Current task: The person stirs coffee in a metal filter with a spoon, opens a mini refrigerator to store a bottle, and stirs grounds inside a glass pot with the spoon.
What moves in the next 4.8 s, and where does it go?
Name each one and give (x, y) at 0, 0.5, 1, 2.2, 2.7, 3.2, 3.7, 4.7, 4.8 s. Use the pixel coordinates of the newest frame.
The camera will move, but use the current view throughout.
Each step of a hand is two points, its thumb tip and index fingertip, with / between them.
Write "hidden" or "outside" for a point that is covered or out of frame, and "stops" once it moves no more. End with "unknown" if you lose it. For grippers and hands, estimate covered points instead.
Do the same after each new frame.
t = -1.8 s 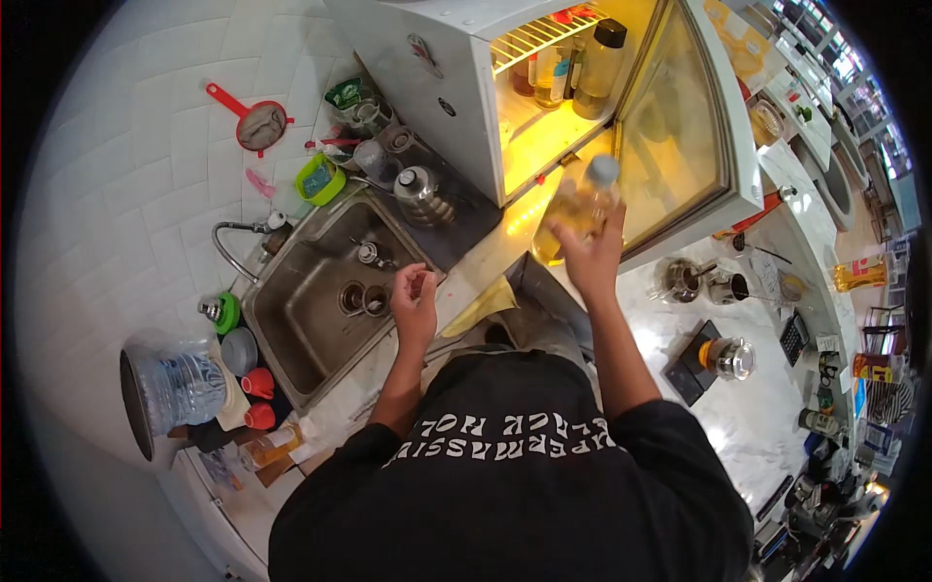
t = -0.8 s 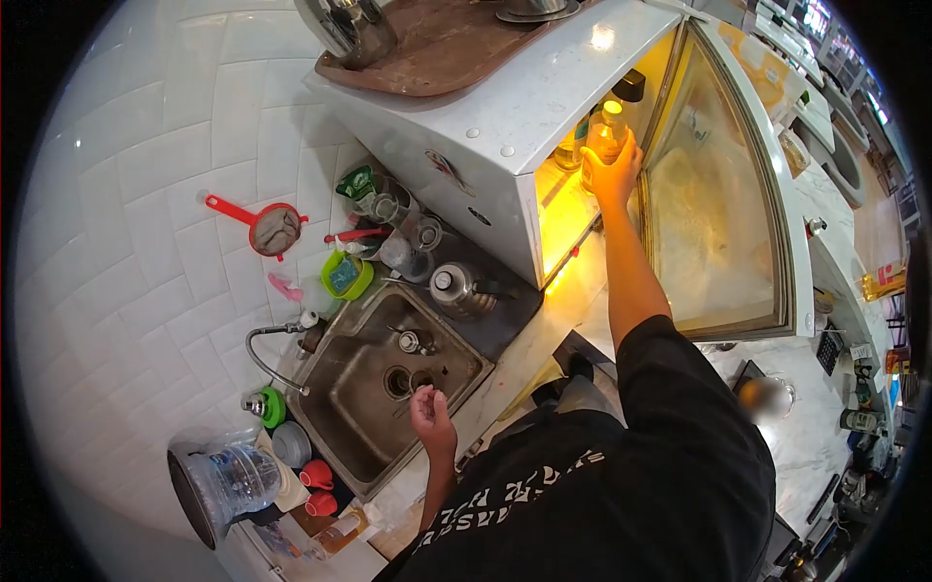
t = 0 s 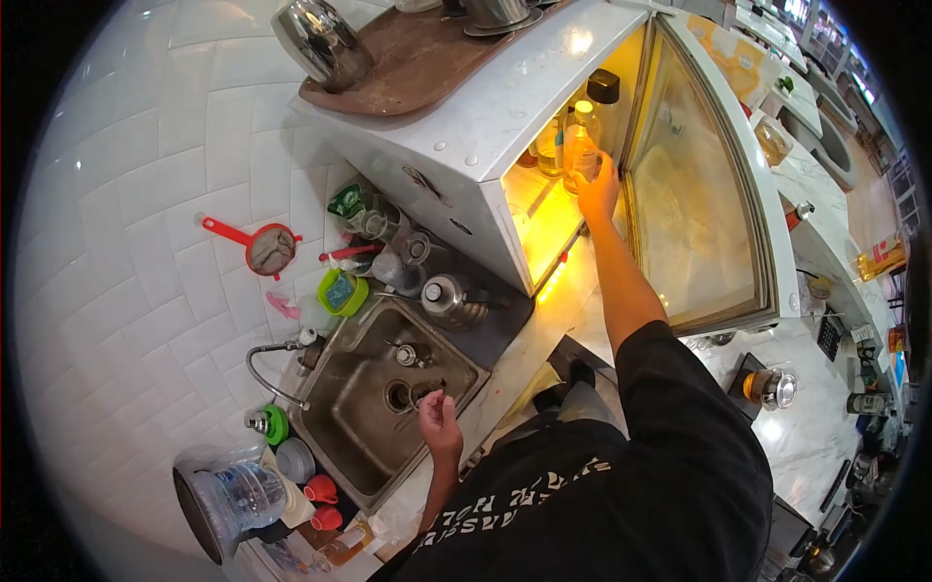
mini refrigerator glass door: (699, 186) (699, 186) (699, 186) (605, 162) (595, 165) stops
left hand: (447, 400)/(440, 392) (454, 403)/(448, 395) (488, 376)/(483, 367) (449, 401)/(444, 393) (553, 382)/(549, 371) (713, 394)/(710, 383) (745, 395)/(743, 382) (752, 388)/(749, 375) (753, 387)/(748, 375)
right hand: (573, 173)/(601, 150) (576, 210)/(606, 189) (675, 350)/(704, 335) (536, 291)/(560, 248) (706, 357)/(729, 332) (789, 409)/(811, 379) (782, 407)/(798, 374) (770, 395)/(784, 379) (772, 392)/(786, 376)

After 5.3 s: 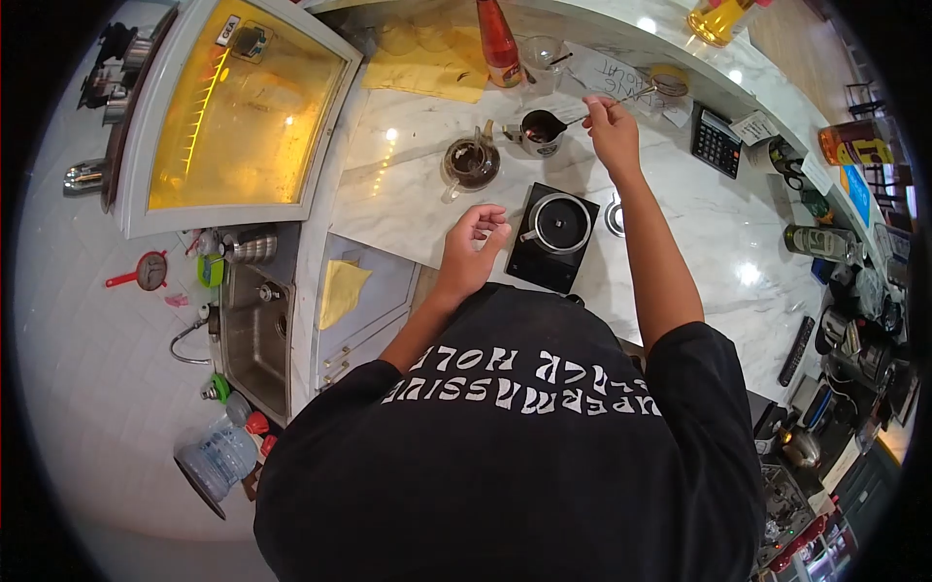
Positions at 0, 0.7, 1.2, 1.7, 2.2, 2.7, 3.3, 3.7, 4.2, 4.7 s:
long metal bar spoon: (600, 111) (628, 154) (680, 239) (625, 264) (633, 263) (617, 267) (618, 270) (620, 264) (625, 276) (627, 269)
left hand: (505, 228)/(501, 211) (522, 240)/(518, 220) (528, 241)/(524, 226) (524, 240)/(523, 231) (525, 240)/(525, 228) (526, 240)/(525, 232) (530, 237)/(529, 237) stops
right hand: (587, 98)/(585, 101) (645, 163)/(623, 162) (708, 271)/(682, 254) (619, 277)/(612, 270) (624, 282)/(620, 275) (606, 285)/(604, 277) (607, 290)/(605, 281) (612, 283)/(609, 274) (616, 292)/(614, 284) (617, 280)/(612, 270)

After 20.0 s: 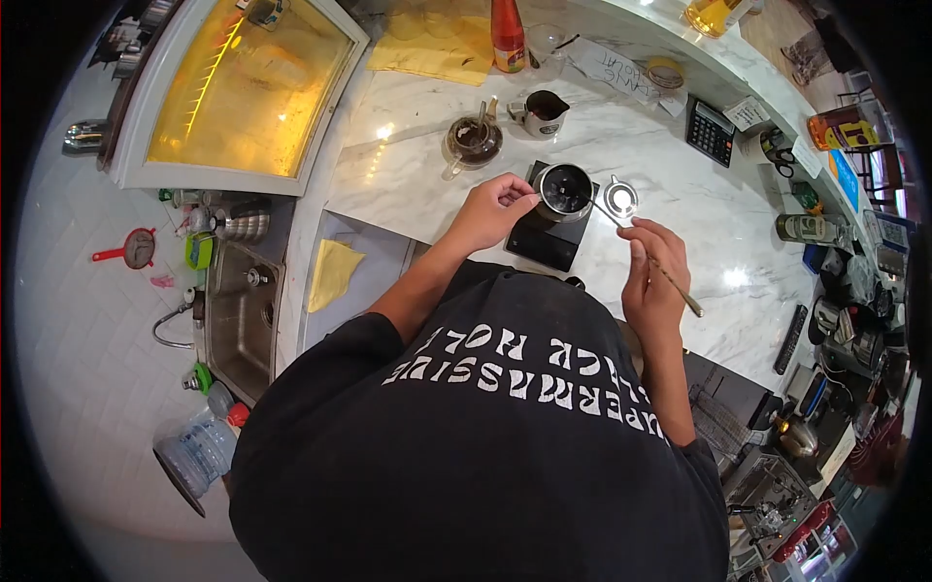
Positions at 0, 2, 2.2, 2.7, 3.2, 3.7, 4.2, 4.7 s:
round metal filter lid: (620, 199) (620, 199) (620, 199) (621, 198) (603, 259) (597, 285) (577, 200) (564, 186)
long metal bar spoon: (633, 240) (602, 98) (603, 99) (594, 93) stops
left hand: (534, 200)/(532, 197) (506, 195)/(504, 197) (509, 196)/(507, 198) (509, 215)/(506, 217) (506, 251)/(504, 251) (511, 262)/(509, 261) (526, 221)/(515, 198) (532, 211)/(531, 196)
right hand: (631, 239)/(628, 232) (599, 86)/(591, 96) (596, 90)/(593, 98) (609, 208)/(618, 189) (584, 277)/(601, 252) (606, 298)/(612, 278) (586, 229)/(582, 196) (571, 223)/(560, 180)

